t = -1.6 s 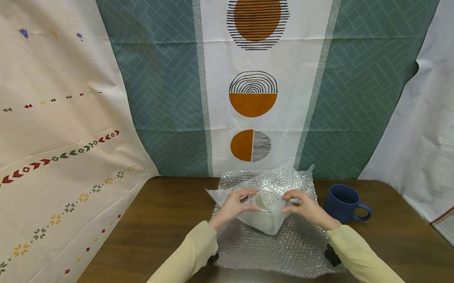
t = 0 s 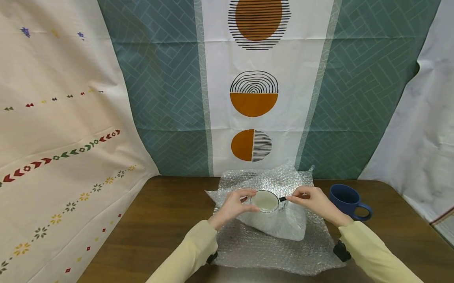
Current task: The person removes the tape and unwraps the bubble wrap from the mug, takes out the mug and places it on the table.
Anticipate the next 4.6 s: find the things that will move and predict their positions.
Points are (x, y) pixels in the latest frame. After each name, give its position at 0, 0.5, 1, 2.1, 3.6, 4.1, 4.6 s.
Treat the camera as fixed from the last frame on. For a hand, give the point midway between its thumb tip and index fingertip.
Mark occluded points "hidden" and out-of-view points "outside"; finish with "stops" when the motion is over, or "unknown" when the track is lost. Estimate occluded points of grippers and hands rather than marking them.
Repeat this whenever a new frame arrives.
right hand: (288, 201) (303, 209) (318, 219) (329, 247) (296, 199) (282, 187) (274, 190)

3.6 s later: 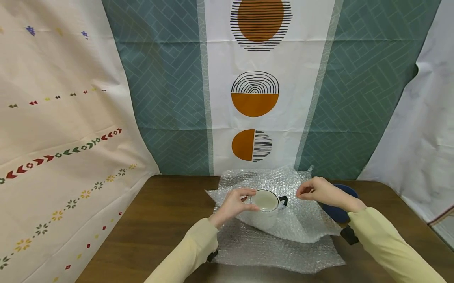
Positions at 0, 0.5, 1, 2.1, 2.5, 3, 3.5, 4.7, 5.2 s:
bubble wrap sheet: (270, 210) (270, 210) (270, 210) (268, 211) (267, 211) (266, 212) (266, 215) stops
left hand: (257, 202) (257, 202) (257, 201) (256, 201) (251, 198) (244, 207) (237, 227) (229, 254) (227, 237)
right hand: (296, 198) (282, 186) (274, 190) (270, 194) stops

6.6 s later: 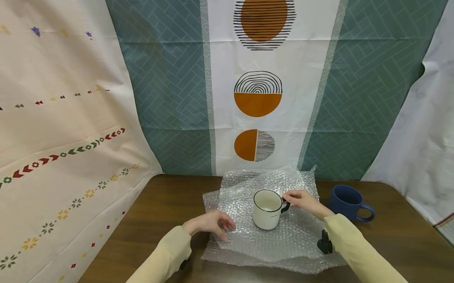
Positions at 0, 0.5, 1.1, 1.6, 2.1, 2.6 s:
white mug with black handle: (267, 210) (267, 210) (267, 210) (274, 208) (295, 208) (328, 215)
right hand: (281, 197) (281, 199) (282, 202) (291, 202) (314, 202) (351, 208)

